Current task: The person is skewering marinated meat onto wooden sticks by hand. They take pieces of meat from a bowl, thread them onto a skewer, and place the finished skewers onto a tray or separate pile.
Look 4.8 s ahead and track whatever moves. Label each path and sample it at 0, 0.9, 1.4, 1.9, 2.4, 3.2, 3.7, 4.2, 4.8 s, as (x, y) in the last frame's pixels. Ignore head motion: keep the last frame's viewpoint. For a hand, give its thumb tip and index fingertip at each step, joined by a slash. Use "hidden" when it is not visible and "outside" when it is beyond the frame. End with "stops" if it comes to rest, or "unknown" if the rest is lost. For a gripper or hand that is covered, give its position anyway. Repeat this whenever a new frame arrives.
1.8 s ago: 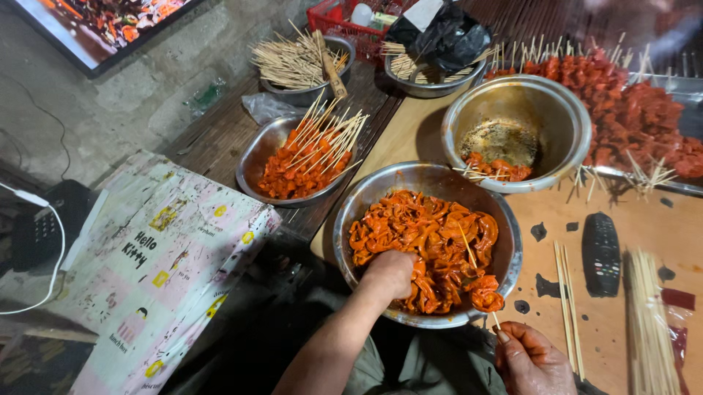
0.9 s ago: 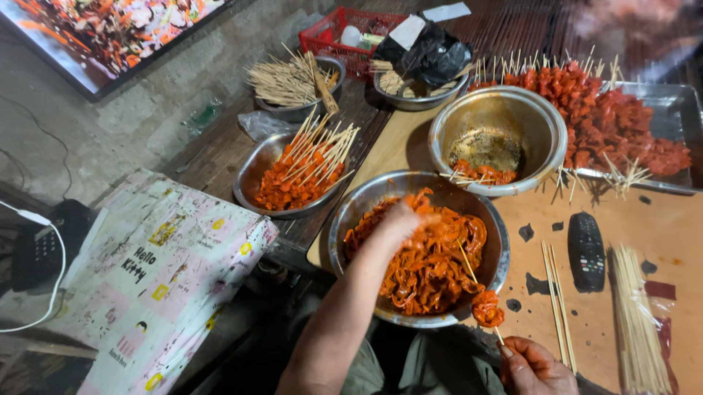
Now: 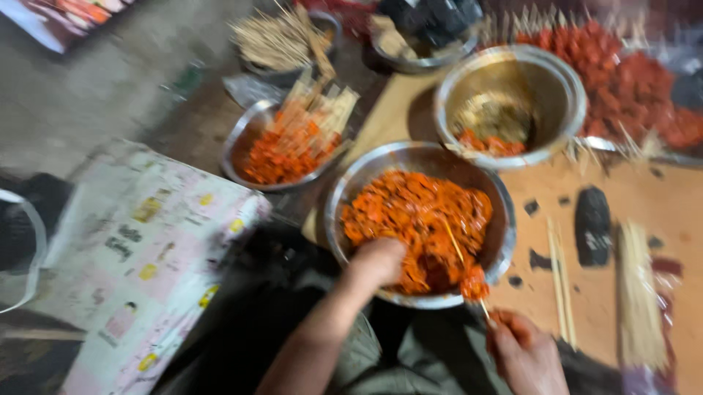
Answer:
wooden skewer with marinated meat: (473, 283) (477, 284) (506, 276) (499, 284) (453, 299) (446, 301) (480, 292) (514, 285) (512, 282)
left hand: (390, 262)/(396, 250) (370, 222)/(377, 200) (423, 256)/(431, 255) (434, 229)/(439, 225) (409, 212)/(412, 196) (382, 215)/(408, 213) (396, 220)/(402, 210) (431, 269)/(439, 269) (436, 254)/(440, 254)
right hand: (496, 326)/(491, 326) (499, 326)/(489, 323) (527, 322)/(518, 313) (520, 325)/(509, 322) (480, 336)/(469, 334) (472, 337)/(463, 336) (510, 333)/(499, 332) (540, 329)/(528, 323) (538, 326)/(525, 320)

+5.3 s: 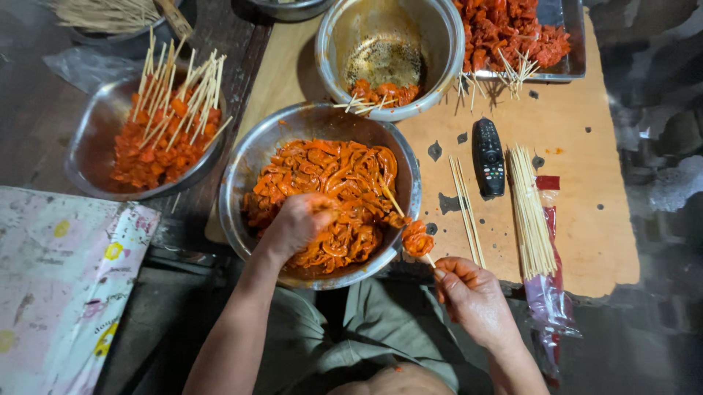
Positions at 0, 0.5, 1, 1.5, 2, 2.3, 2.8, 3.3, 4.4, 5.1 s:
wooden skewer with marinated meat: (416, 238) (396, 251) (445, 220) (462, 221) (439, 234) (463, 225) (443, 232) (426, 237) (421, 240) (402, 253)
left hand: (330, 214)/(333, 212) (306, 192)/(314, 189) (367, 214)/(372, 215) (366, 198)/(369, 198) (345, 188)/(349, 185) (373, 206)/(379, 205) (376, 216)/(379, 217) (295, 213)/(301, 206) (275, 185)/(280, 164) (332, 214)/(329, 208)
right hand: (442, 274)/(432, 273) (427, 284)/(416, 280) (472, 260)/(461, 257) (485, 259)/(473, 258) (466, 271)/(455, 269) (487, 264)/(475, 262) (468, 270)/(458, 267) (453, 274)/(442, 270) (449, 277)/(438, 275) (429, 287)/(420, 289)

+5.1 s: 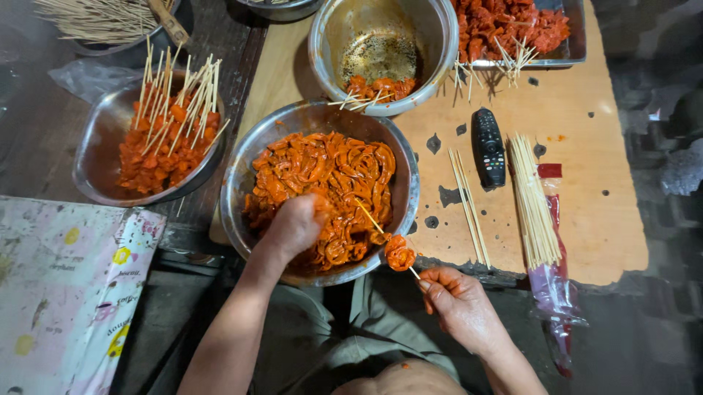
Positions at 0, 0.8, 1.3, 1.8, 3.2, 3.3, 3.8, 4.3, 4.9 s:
wooden skewer with marinated meat: (398, 251) (398, 248) (408, 241) (373, 269) (400, 247) (399, 250) (377, 260) (374, 262) (384, 251)
left hand: (326, 214)/(323, 209) (333, 224)/(335, 223) (319, 228)/(327, 222) (308, 205)/(313, 190) (327, 202)/(333, 197) (317, 209)/(327, 192) (308, 224)/(312, 211) (296, 247)/(300, 236) (276, 222)/(278, 210)
right hand: (425, 284)/(417, 286) (428, 279)/(416, 279) (434, 275)/(425, 273) (407, 301)/(395, 300) (430, 281)/(419, 280) (430, 284)/(418, 283) (402, 291)/(397, 292) (402, 292)/(397, 292) (412, 283)/(404, 285)

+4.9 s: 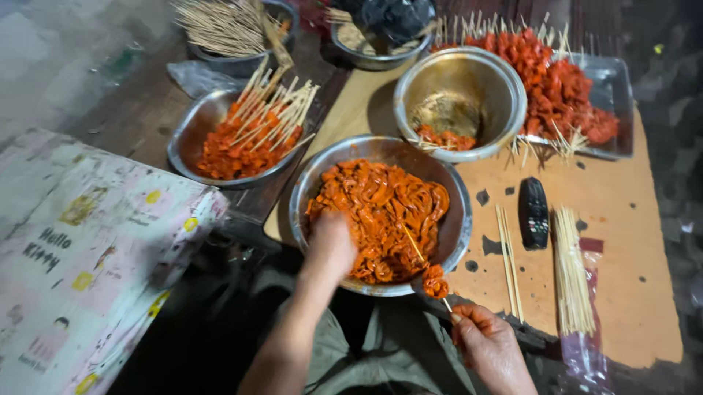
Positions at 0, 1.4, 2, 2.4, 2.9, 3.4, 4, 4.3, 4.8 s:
wooden skewer with marinated meat: (434, 281) (441, 273) (423, 273) (409, 285) (404, 287) (407, 284) (430, 274) (432, 270) (431, 276)
left hand: (344, 231)/(347, 221) (355, 207)/(357, 207) (365, 203)/(363, 200) (359, 212)/(364, 205) (365, 236)/(371, 218) (381, 248)/(390, 238) (335, 211)/(340, 198) (348, 220)/(350, 210) (352, 218)/(356, 208)
right hand: (457, 316)/(448, 317) (463, 309)/(453, 309) (447, 311)/(438, 308) (434, 321)/(425, 320) (427, 322)/(419, 322) (428, 318)/(421, 322) (449, 308)/(442, 307) (453, 305)/(444, 305) (452, 313)/(444, 309)

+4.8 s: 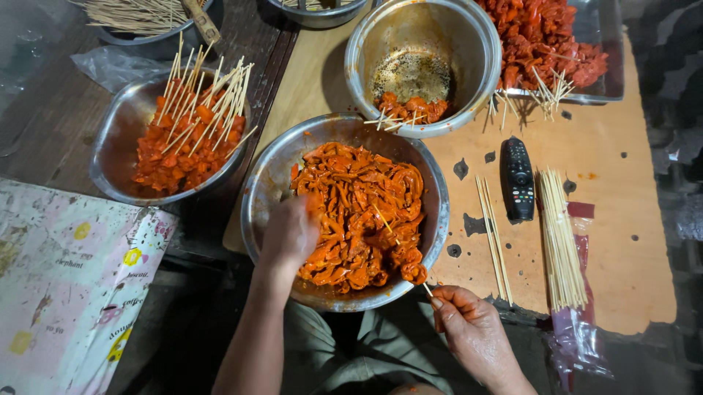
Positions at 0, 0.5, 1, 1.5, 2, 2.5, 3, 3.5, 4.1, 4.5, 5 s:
wooden skewer with marinated meat: (412, 266) (429, 259) (432, 261) (428, 268) (422, 271) (410, 279) (394, 289) (388, 297) (381, 294) (380, 288) (363, 290)
strip of marinated meat: hidden hidden hidden hidden hidden (341, 229) (331, 231) (328, 244) (338, 253) (335, 239) (331, 243)
left hand: (315, 213)/(318, 200) (329, 182)/(330, 169) (331, 207)/(332, 184) (355, 217)/(354, 207) (348, 249)/(353, 238) (347, 227)/(351, 217) (330, 217)/(334, 203) (328, 229)/(335, 213) (327, 244)/(338, 226) (329, 216)/(339, 211) (321, 217)/(335, 209)
right hand: (438, 304)/(429, 300) (455, 301)/(446, 297) (456, 302)/(446, 298) (455, 308)/(444, 305) (447, 309)/(437, 307) (438, 317)/(428, 311) (424, 326)/(415, 324) (420, 329)/(410, 326) (413, 326)/(405, 323) (408, 321)/(402, 313) (384, 327)/(380, 326)

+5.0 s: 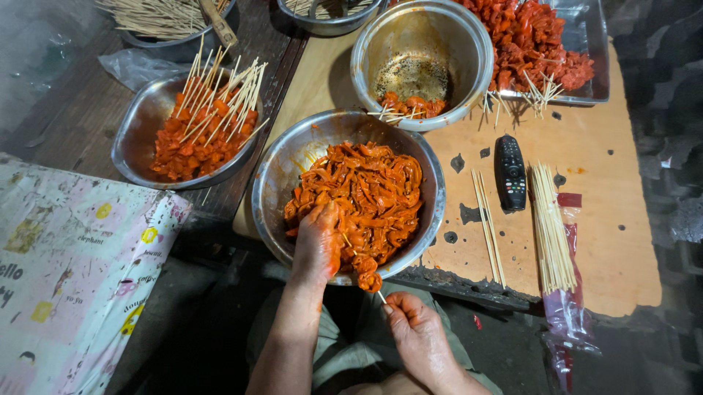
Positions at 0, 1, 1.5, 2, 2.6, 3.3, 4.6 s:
wooden skewer with marinated meat: (368, 276) (382, 263) (385, 262) (381, 266) (384, 265) (424, 239) (419, 257)
strip of marinated meat: (339, 229) (353, 226) (356, 226) (354, 239) (354, 228) (346, 230) (393, 236)
left hand: (331, 204)/(344, 198) (340, 227)/(350, 234) (339, 218)/(345, 209) (337, 232)/(361, 238) (360, 240)/(367, 232) (347, 237)/(348, 221) (390, 242)/(393, 220)
right hand: (387, 311)/(383, 310) (402, 300)/(395, 300) (403, 297)/(395, 297) (402, 302)/(401, 298) (404, 301)/(402, 296) (445, 279)/(439, 270) (448, 289)/(436, 292)

